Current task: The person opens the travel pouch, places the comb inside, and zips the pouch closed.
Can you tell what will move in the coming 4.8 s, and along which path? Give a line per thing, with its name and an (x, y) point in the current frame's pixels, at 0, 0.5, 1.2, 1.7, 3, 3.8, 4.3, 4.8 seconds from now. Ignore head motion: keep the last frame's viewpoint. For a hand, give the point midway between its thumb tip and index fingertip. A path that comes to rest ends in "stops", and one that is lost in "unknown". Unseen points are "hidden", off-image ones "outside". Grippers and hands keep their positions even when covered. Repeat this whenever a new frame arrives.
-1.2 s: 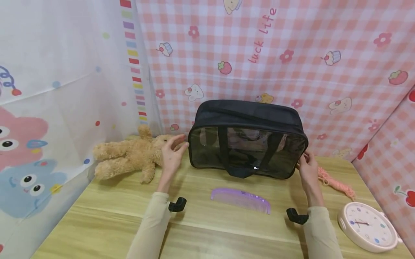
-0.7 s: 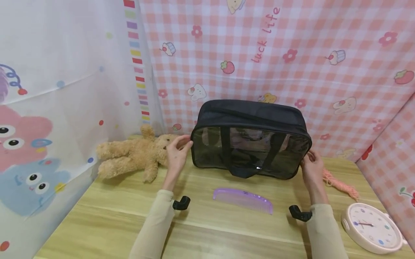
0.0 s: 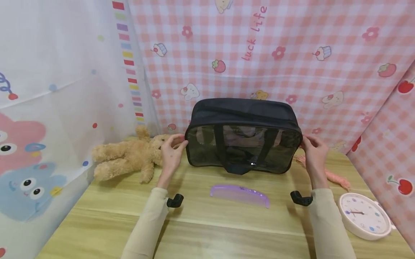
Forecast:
right hand: (296, 134) (300, 123) (290, 113) (284, 108) (239, 96) (208, 101) (207, 99) (217, 108)

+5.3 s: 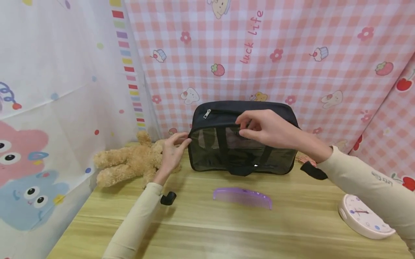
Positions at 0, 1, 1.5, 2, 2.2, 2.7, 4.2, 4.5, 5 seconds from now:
purple comb: (243, 197) (243, 197) (243, 197) (243, 196) (243, 196) (244, 196) (259, 159) (262, 153) (271, 136)
right hand: (235, 129) (259, 177) (257, 188) (257, 194) (257, 195) (260, 194) (280, 156) (284, 150) (295, 134)

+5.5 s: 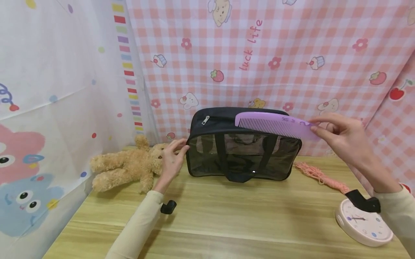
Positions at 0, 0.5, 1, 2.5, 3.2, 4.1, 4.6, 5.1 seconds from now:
purple comb: (278, 124) (283, 109) (280, 98) (271, 116) (269, 120) (269, 130) (263, 142) (264, 144)
right hand: (304, 127) (308, 107) (299, 90) (272, 101) (267, 108) (267, 119) (265, 125) (267, 124)

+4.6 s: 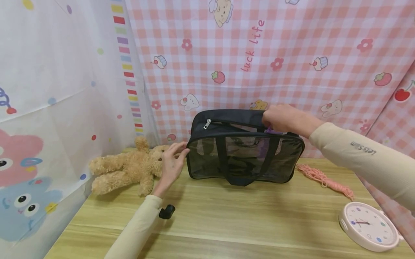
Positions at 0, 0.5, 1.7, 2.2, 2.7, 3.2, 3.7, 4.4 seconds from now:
right hand: (267, 127) (269, 126) (240, 121) (211, 121) (203, 126) (205, 129) (207, 121) (210, 118)

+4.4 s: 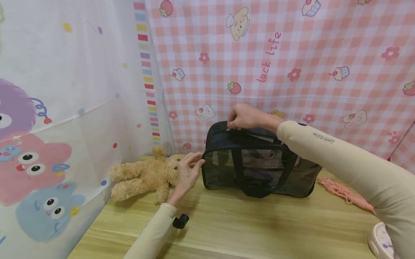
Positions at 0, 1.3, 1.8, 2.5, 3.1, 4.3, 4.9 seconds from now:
right hand: (226, 127) (233, 127) (237, 126) (244, 126) (252, 127) (264, 127) (271, 128)

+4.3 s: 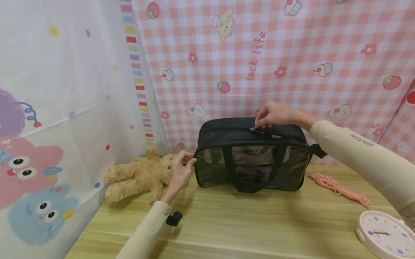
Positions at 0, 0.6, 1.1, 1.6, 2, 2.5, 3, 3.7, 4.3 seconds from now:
right hand: (252, 124) (259, 125) (277, 124) (284, 125) (285, 125) (294, 127) (303, 132) (310, 139) (310, 145)

